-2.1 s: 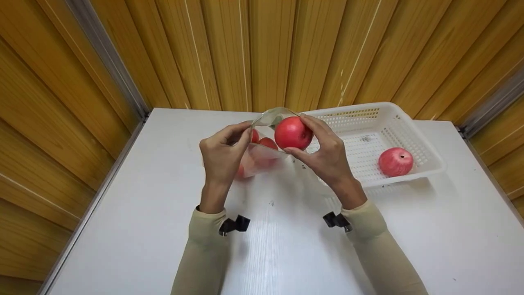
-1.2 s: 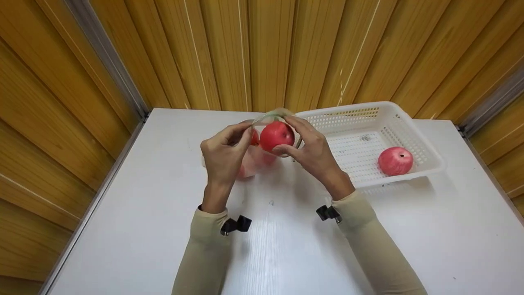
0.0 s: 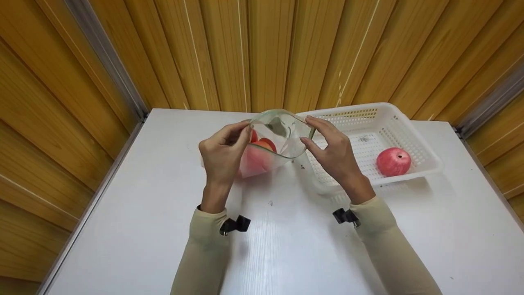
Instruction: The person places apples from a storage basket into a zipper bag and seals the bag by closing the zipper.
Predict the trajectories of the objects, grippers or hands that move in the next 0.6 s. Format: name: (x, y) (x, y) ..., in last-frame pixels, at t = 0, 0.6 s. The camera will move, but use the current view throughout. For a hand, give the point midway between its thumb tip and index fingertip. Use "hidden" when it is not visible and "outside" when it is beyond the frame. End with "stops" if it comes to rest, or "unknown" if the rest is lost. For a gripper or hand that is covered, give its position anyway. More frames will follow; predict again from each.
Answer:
right hand: (309, 132) (323, 133)

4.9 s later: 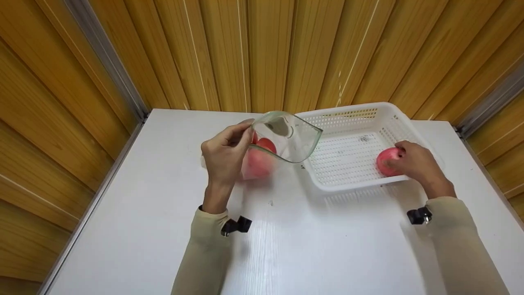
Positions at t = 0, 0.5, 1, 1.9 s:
pink streaked apple: (391, 162) (392, 162) (391, 161) (381, 141)
right hand: (397, 155) (396, 156) (396, 154) (387, 139)

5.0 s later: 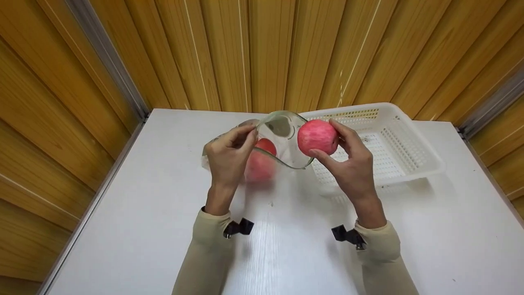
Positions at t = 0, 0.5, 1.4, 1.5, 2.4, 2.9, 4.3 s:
pink streaked apple: (318, 138) (306, 140) (285, 152) (288, 152) (288, 152) (289, 155) (277, 139)
left hand: (259, 131) (259, 132) (257, 131) (257, 131) (255, 130) (256, 130) (240, 147)
right hand: (324, 140) (312, 141) (308, 142) (312, 140) (330, 141) (322, 147) (321, 141)

